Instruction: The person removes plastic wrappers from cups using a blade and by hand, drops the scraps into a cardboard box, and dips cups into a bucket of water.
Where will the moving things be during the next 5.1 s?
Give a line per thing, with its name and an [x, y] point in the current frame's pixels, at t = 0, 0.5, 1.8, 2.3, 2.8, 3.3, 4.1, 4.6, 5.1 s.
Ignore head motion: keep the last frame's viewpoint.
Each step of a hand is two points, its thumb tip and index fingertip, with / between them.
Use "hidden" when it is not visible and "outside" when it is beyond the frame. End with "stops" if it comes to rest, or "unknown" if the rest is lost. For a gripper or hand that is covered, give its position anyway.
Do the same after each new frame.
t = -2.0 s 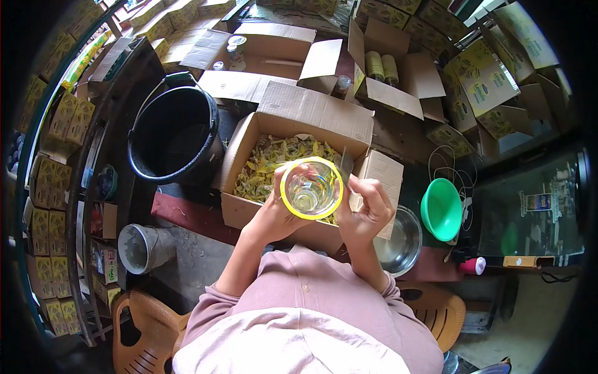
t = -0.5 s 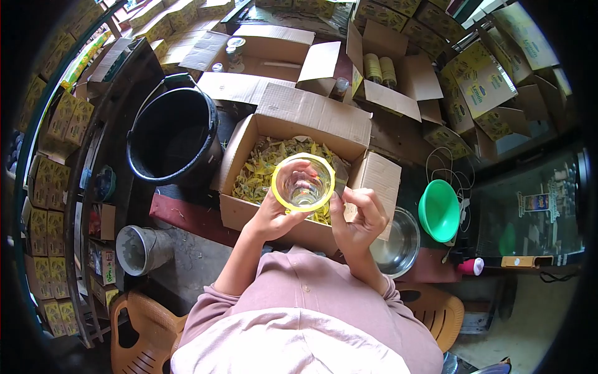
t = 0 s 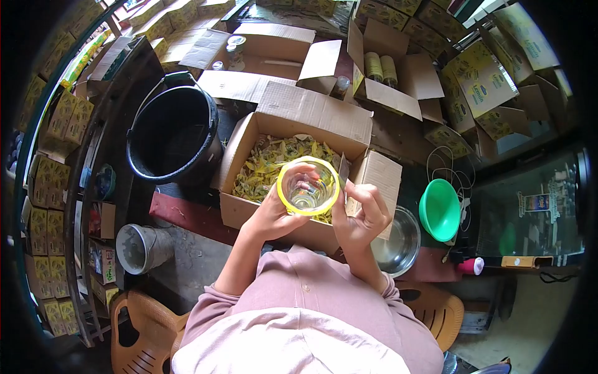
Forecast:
left hand: [314, 214]/[312, 169] [322, 214]/[302, 167] [321, 215]/[313, 168] [320, 210]/[310, 165] [321, 213]/[304, 165] [316, 220]/[310, 171] [315, 218]/[311, 175] [310, 218]/[309, 177] [312, 223]/[315, 182]
right hand: [337, 191]/[344, 183] [337, 191]/[342, 185] [341, 190]/[347, 185] [337, 200]/[344, 199] [336, 198]/[343, 196] [341, 189]/[348, 186] [338, 197]/[346, 194] [337, 195]/[340, 188] [338, 194]/[342, 187]

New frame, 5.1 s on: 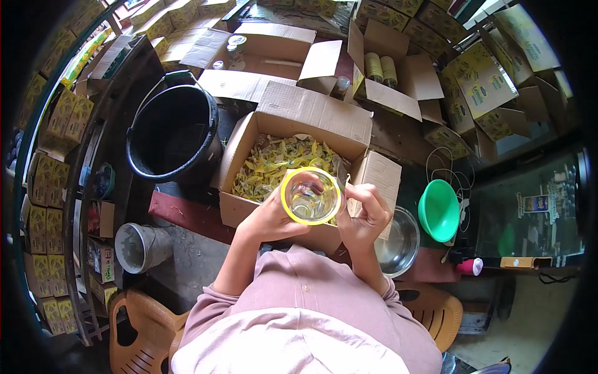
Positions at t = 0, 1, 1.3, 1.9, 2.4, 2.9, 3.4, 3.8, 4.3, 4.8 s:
clear plastic cup with yellow rim: [310, 196] [297, 186] [289, 188] [296, 182] [302, 183] [305, 184] [309, 190] [312, 196] stops
flat metal blade: [343, 178] [357, 169] [326, 198] [344, 178] [339, 184] [342, 182] [347, 172] [344, 176] stops
left hand: [312, 222]/[316, 181] [318, 214]/[300, 164] [309, 220]/[292, 163] [306, 210]/[301, 158] [316, 209]/[302, 159] [316, 210]/[304, 164] [318, 217]/[309, 168] [322, 220]/[315, 173] [321, 225]/[315, 177] [316, 224]/[311, 175]
right hand: [338, 193]/[342, 186] [350, 185]/[356, 179] [337, 202]/[346, 158] [339, 197]/[346, 190] [332, 198]/[341, 191] [335, 196]/[342, 190] [342, 189]/[347, 183] [340, 192]/[345, 186] stops

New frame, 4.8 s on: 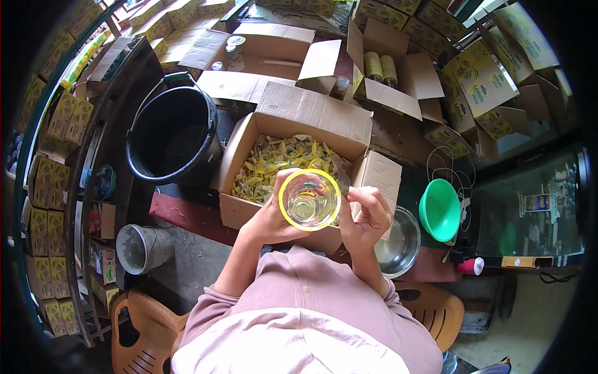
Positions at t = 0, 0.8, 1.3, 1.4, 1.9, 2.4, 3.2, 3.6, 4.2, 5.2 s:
clear plastic cup with yellow rim: [310, 199] [303, 193] [297, 194] [295, 194] [180, 139] [176, 143] [176, 143] [179, 144] [177, 133] [347, 91]
flat metal blade: [344, 182] [357, 167] [350, 172] [352, 172] [344, 178] [357, 220] stops
left hand: [315, 226]/[310, 177] [311, 218]/[301, 166] [312, 204]/[287, 167] [311, 204]/[286, 168] [158, 141]/[169, 128] [165, 149]/[176, 132] [166, 147]/[181, 131] [167, 145]/[185, 132] [124, 154]/[125, 148] [145, 150]/[143, 146]
right hand: [340, 196]/[346, 191] [353, 181]/[362, 170] [350, 185]/[352, 177] [352, 185]/[355, 177] [344, 193]/[349, 181] [354, 226]/[365, 214] [360, 224]/[386, 221] [173, 166]/[179, 127] [172, 142]/[173, 118] [327, 96]/[341, 91]

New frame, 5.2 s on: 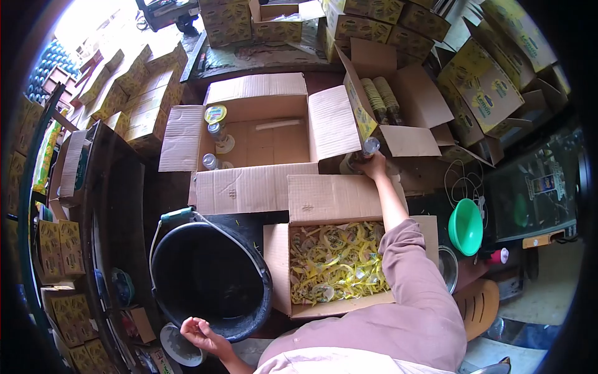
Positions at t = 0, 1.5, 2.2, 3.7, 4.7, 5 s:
flat metal blade: [414, 290] [414, 290] [414, 290] [220, 315] stops
plastic cup with yellow Lemon lid: [214, 164] [245, 149] [266, 338] [220, 310] stops
left hand: [198, 322]/[192, 318] [201, 324]/[196, 325] [247, 341]/[246, 314] [239, 318]/[206, 305] stops
right hand: [351, 165]/[361, 152] [249, 147]/[247, 134] [305, 360]/[306, 346] [244, 336]/[226, 336] [244, 333]/[224, 334] [247, 333]/[228, 331]

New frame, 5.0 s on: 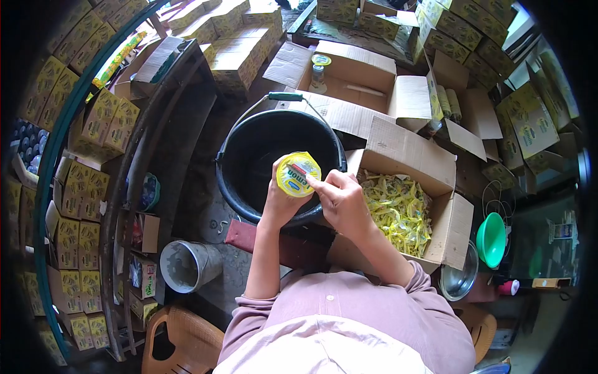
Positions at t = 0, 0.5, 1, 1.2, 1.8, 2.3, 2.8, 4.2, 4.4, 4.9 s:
flat metal blade: [300, 172] [299, 170] [309, 179] [322, 184] [332, 166] [291, 167] [281, 168] [290, 177] [292, 181] [380, 227]
plastic cup with yellow Lemon lid: [298, 176] [297, 175] [295, 172] [294, 172] [293, 171] [285, 174] [286, 173] [291, 175] [293, 173] [277, 186]
left hand: [315, 189]/[293, 158] [315, 189]/[292, 156] [311, 185]/[288, 155] [311, 184]/[287, 154] [306, 180]/[279, 156] [307, 181]/[267, 162] [307, 182]/[267, 164] [309, 183]/[271, 165] [310, 182]/[274, 163] [297, 181]/[286, 160]
right hand: [322, 194]/[309, 180] [318, 186]/[305, 174] [340, 201]/[323, 186] [349, 203]/[334, 189] [351, 182]/[345, 167] [312, 183]/[305, 169] [303, 187]/[294, 174] [311, 191]/[301, 181] [316, 192]/[307, 185] [384, 228]/[383, 215]

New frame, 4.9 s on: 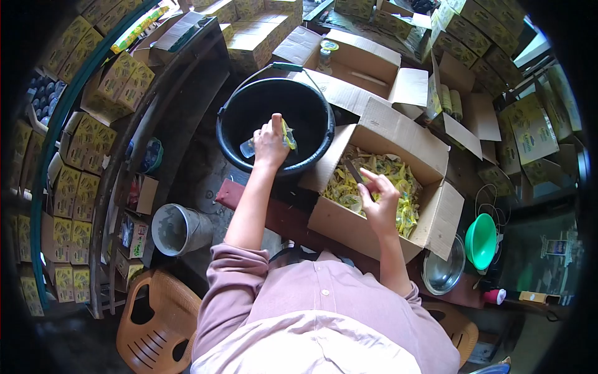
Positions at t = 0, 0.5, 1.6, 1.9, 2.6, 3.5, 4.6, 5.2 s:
flat metal blade: [353, 172] [391, 218] [404, 224] [407, 226] [408, 213] [412, 211] [416, 211] [424, 172]
plastic cup with yellow Lemon lid: [268, 141] [263, 138] [246, 125] [253, 144] [247, 149] [261, 139] [291, 135] [380, 170]
left hand: [288, 140]/[279, 118] [278, 133]/[283, 122] [259, 135]/[262, 117] [261, 166]/[262, 147] [258, 166]/[255, 142] [277, 149]/[270, 128] [304, 132]/[294, 116] [387, 188]/[373, 152]
right hand: [362, 186]/[362, 172] [394, 230]/[397, 220] [406, 238]/[412, 227] [408, 239]/[413, 229] [410, 227]/[415, 217] [413, 226]/[417, 216] [417, 227]/[422, 214] [430, 184]/[434, 178]

